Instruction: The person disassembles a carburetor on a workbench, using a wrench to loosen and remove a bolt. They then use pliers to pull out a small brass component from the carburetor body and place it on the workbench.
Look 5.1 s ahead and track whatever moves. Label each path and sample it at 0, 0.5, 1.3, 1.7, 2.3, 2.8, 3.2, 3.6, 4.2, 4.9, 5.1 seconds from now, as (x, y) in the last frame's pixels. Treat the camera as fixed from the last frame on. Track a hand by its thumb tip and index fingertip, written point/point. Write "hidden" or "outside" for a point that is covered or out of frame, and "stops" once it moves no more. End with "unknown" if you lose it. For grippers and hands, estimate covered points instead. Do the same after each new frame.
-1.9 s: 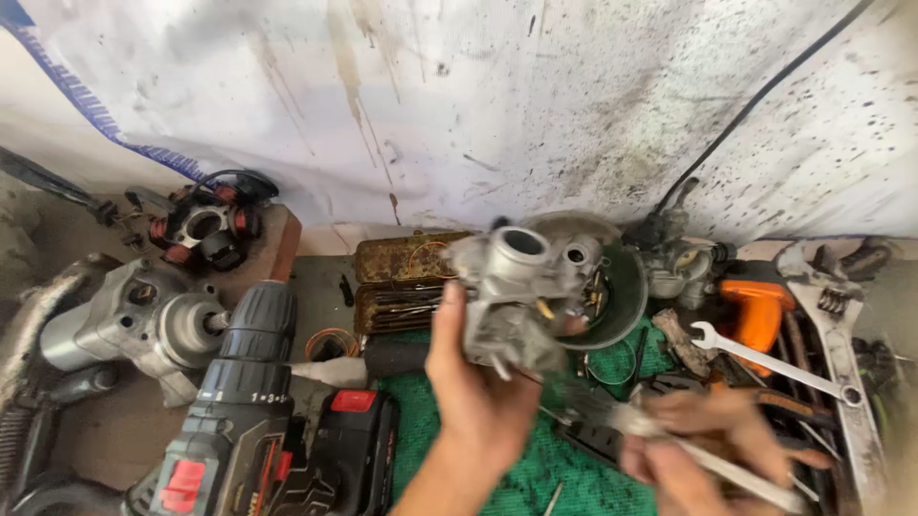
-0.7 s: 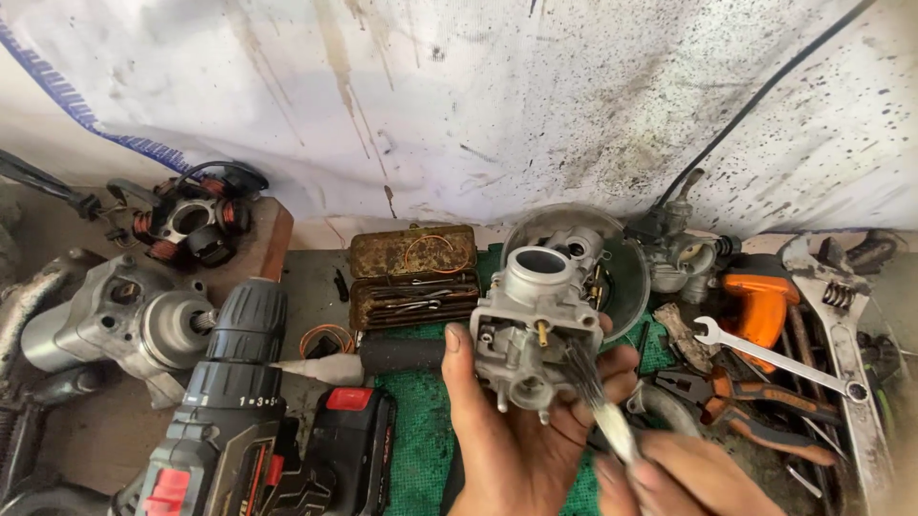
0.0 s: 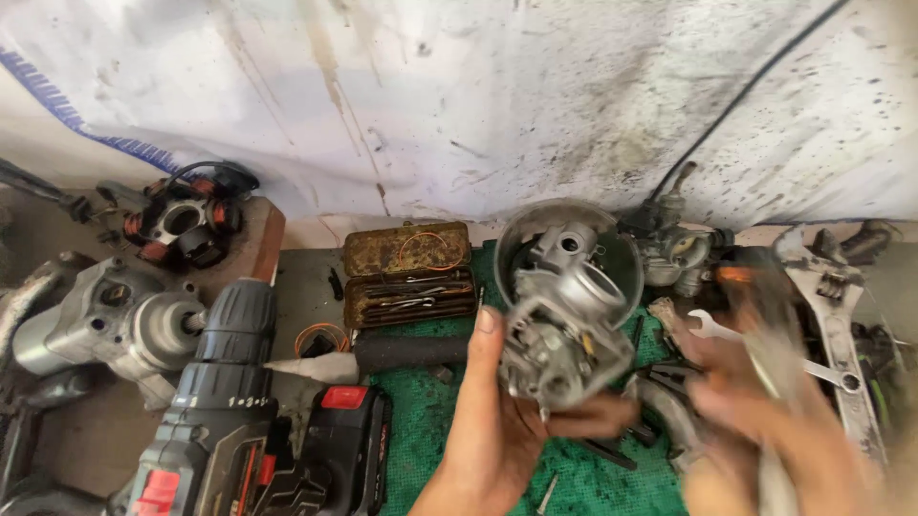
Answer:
silver carburetor body: (567, 341) (634, 353) (592, 204) (538, 121) (536, 175) (533, 158) (504, 181) (521, 191) (520, 211) (515, 124) (520, 127)
small brush with pale handle: (775, 394) (776, 334) (779, 190) (716, 258) (713, 294) (694, 236) (674, 204) (693, 213) (676, 224) (670, 255) (622, 249)
left hand: (487, 318)/(587, 324) (509, 351)/(524, 306) (540, 139)/(580, 120) (501, 36)/(508, 45) (538, 104)/(538, 112) (537, 124)/(544, 99) (505, 124)/(492, 146) (514, 124)/(508, 149) (518, 135)/(521, 163) (435, 107)/(462, 103) (441, 133)/(470, 124)
right hand: (697, 441)/(709, 394) (702, 317)/(685, 305) (766, 207)/(794, 154) (703, 270)/(744, 257) (665, 297)/(674, 290) (632, 214)/(668, 181) (606, 202)/(607, 185) (635, 203)/(634, 192) (612, 228)/(622, 199) (645, 246)/(692, 220) (571, 230)/(607, 217)

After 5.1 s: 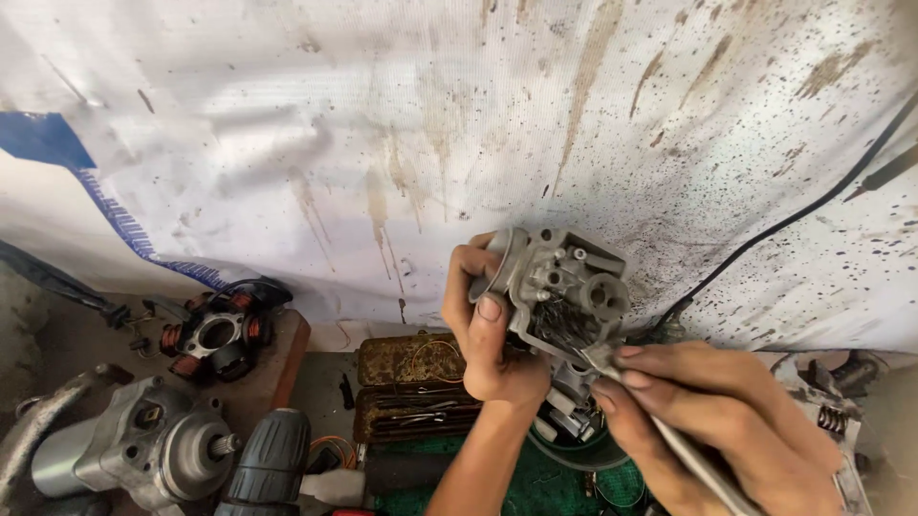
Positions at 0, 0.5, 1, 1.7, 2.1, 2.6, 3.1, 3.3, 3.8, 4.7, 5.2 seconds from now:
silver carburetor body: (556, 291) (566, 299) (537, 292) (559, 306) (561, 291) (564, 296) (571, 293) (570, 294) (567, 301) stops
small brush with pale handle: (660, 423) (674, 433) (662, 423) (720, 405) (659, 417) (650, 437) (668, 420) (698, 397) (699, 411) (672, 418) (668, 435)
left hand: (489, 302)/(507, 275) (502, 305)/(505, 281) (479, 310)/(480, 284) (496, 298)/(500, 280) (513, 293)/(505, 277) (511, 294)/(509, 277) (523, 277)/(516, 276) (529, 275)/(516, 278) (527, 299)/(513, 283) (521, 309)/(507, 282) (514, 318)/(506, 288)
right hand: (608, 394)/(643, 390) (617, 395)/(653, 400) (618, 386)/(653, 396) (633, 392)/(665, 397) (605, 380)/(631, 377) (600, 394)/(619, 387) (618, 375)/(645, 373) (642, 369)/(660, 367) (636, 378)/(655, 383) (618, 375)/(647, 382) (616, 385)/(650, 394)

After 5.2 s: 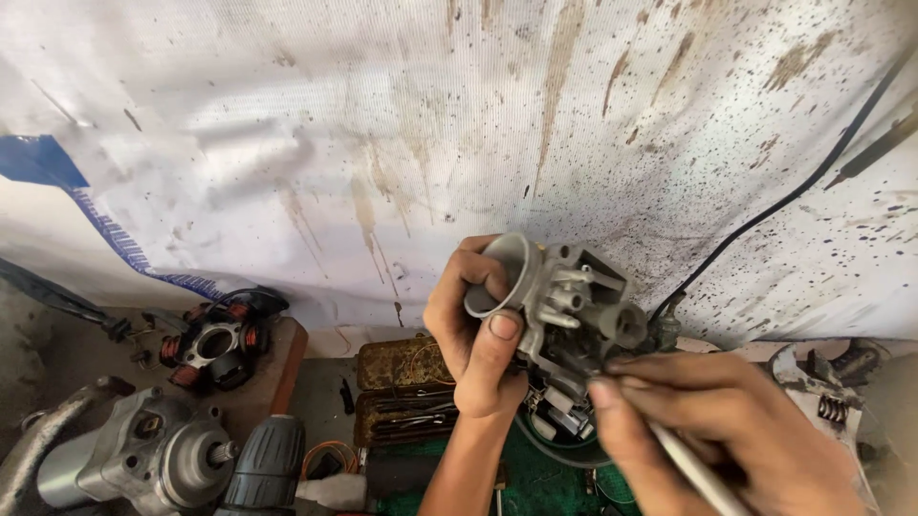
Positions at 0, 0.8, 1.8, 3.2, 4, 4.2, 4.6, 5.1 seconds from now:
silver carburetor body: (559, 305) (524, 314) (532, 313) (532, 338) (515, 355) (545, 364) (563, 350) (673, 337)
small brush with pale handle: (663, 434) (704, 437) (679, 440) (718, 423) (785, 306) (755, 369) (805, 338) (838, 338)
left hand: (506, 319)/(502, 289) (481, 339)/(471, 299) (503, 341)/(480, 299) (471, 312)/(504, 292) (479, 308)/(523, 300) (478, 315)/(520, 307) (503, 348)/(518, 312) (650, 423)/(573, 199)
right hand: (612, 385)/(645, 394) (700, 431)/(722, 432) (605, 400)/(646, 411) (659, 382)/(686, 371) (788, 312)/(786, 313) (732, 347)/(736, 330) (790, 326)/(769, 302) (756, 348)/(770, 297)

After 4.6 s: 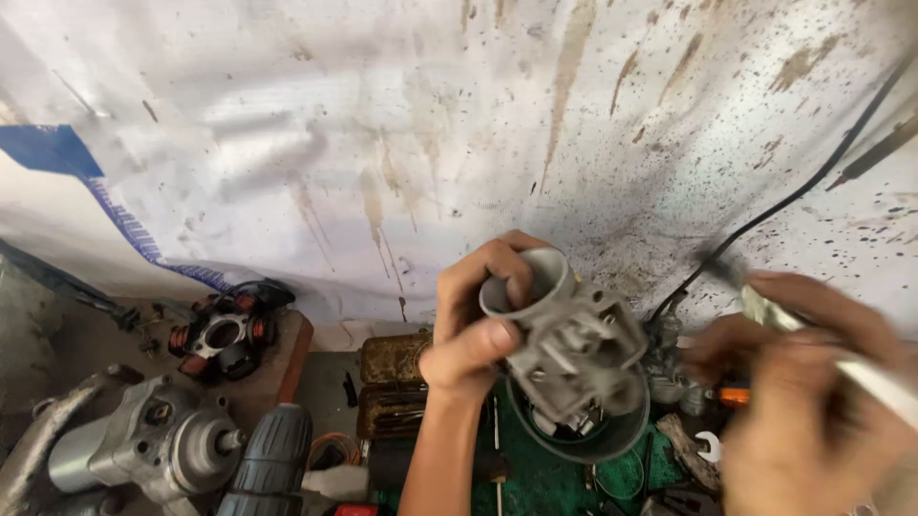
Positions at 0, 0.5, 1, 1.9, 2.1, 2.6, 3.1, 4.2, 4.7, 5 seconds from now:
silver carburetor body: (564, 341) (672, 328) (582, 319) (590, 376) (602, 368) (603, 369) (611, 375) outside outside outside
small brush with pale handle: (803, 330) (834, 328) (713, 372) (757, 366) (764, 392) (764, 376) (809, 387) outside outside outside
left hand: (504, 339)/(519, 305) (648, 411)/(574, 192) (516, 251)/(554, 205) (605, 283)/(623, 278) (571, 253)/(607, 271) (557, 250)/(620, 282) (555, 241)/(634, 286) (520, 480)/(616, 473) (534, 470)/(621, 463) (511, 461)/(607, 468)
right hand: (788, 318)/(768, 295) (753, 338)/(768, 289) (594, 412)/(682, 318) (690, 362)/(693, 346) (694, 378)/(701, 357) (698, 364)/(701, 343) (785, 366)/(749, 375) outside outside outside

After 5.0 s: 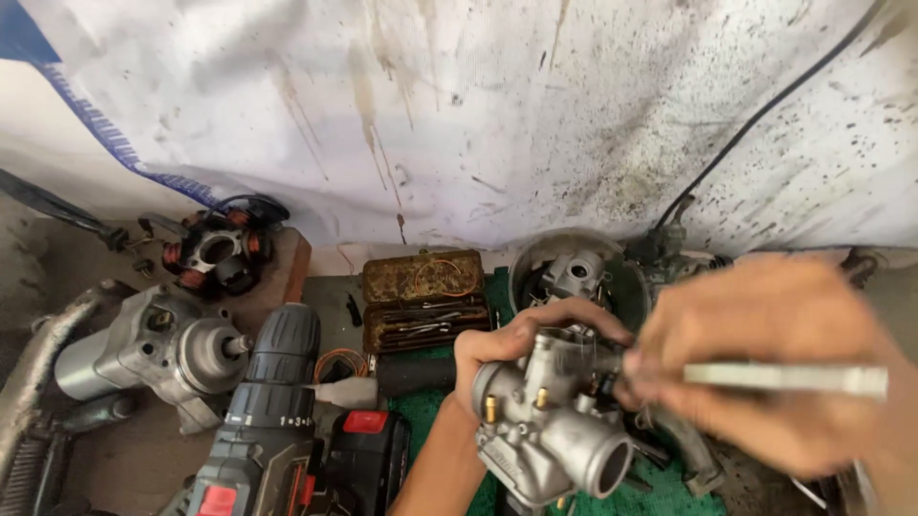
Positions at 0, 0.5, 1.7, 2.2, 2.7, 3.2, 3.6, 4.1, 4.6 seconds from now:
silver carburetor body: (552, 419) (554, 414) (548, 325) (548, 357) (507, 349) (513, 357) (513, 358) (482, 364) (481, 375)
small brush with pale handle: (732, 376) (708, 421) hidden (550, 435) (524, 458) (553, 417) (539, 410) (551, 395) (611, 400)
left hand: (522, 339)/(613, 349) (488, 331)/(579, 311) (456, 359)/(515, 269) (439, 357)/(499, 299) (422, 347)/(479, 292) (444, 359)/(478, 292) (451, 355)/(469, 309) (425, 361)/(436, 318) (439, 371)/(437, 331)
right hand: (664, 407)/(675, 408) (648, 446)/(676, 381) unknown

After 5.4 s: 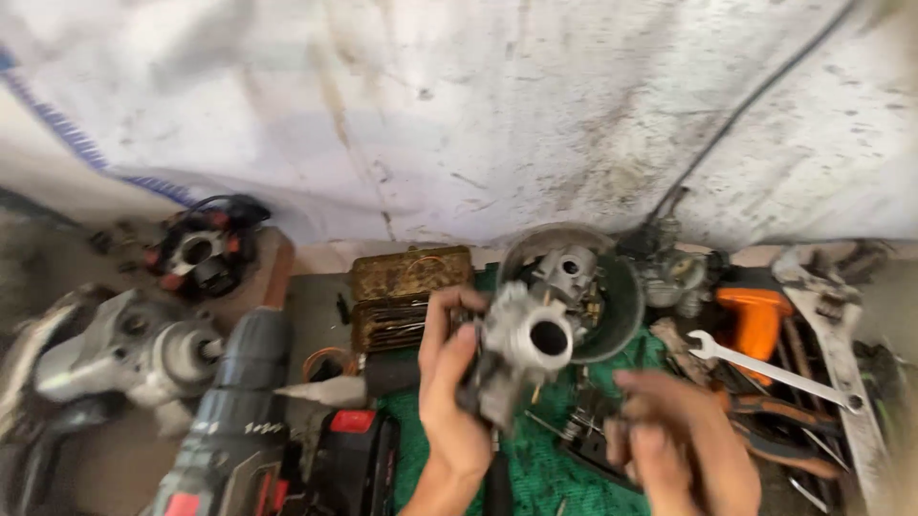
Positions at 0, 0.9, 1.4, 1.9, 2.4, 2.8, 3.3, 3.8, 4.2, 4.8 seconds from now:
silver carburetor body: (516, 347) (524, 356) (520, 349) (513, 369) (515, 365) (500, 362) (506, 364) (504, 359) (499, 361) (495, 365)
small brush with pale handle: (620, 430) (554, 410) (538, 427) (541, 448) (561, 415) (543, 419) (546, 423) (550, 415) (545, 416) (524, 442)
left hand: (471, 337)/(486, 315) (450, 345)/(494, 301) (444, 349)/(483, 297) (430, 358)/(490, 299) (427, 362)/(511, 290) (424, 365)/(446, 309) (430, 363)/(457, 311) (433, 378)/(443, 314) (429, 376)/(441, 315) (422, 369)/(444, 314)
right hand: (633, 421)/(622, 383) (593, 456)/(566, 417) (598, 461)/(573, 430) (594, 445)/(575, 411) (589, 463)/(570, 430) (573, 453)/(563, 416) (570, 451)/(560, 420) (565, 450)/(562, 416) (565, 438)/(560, 410) (551, 471)/(547, 430)

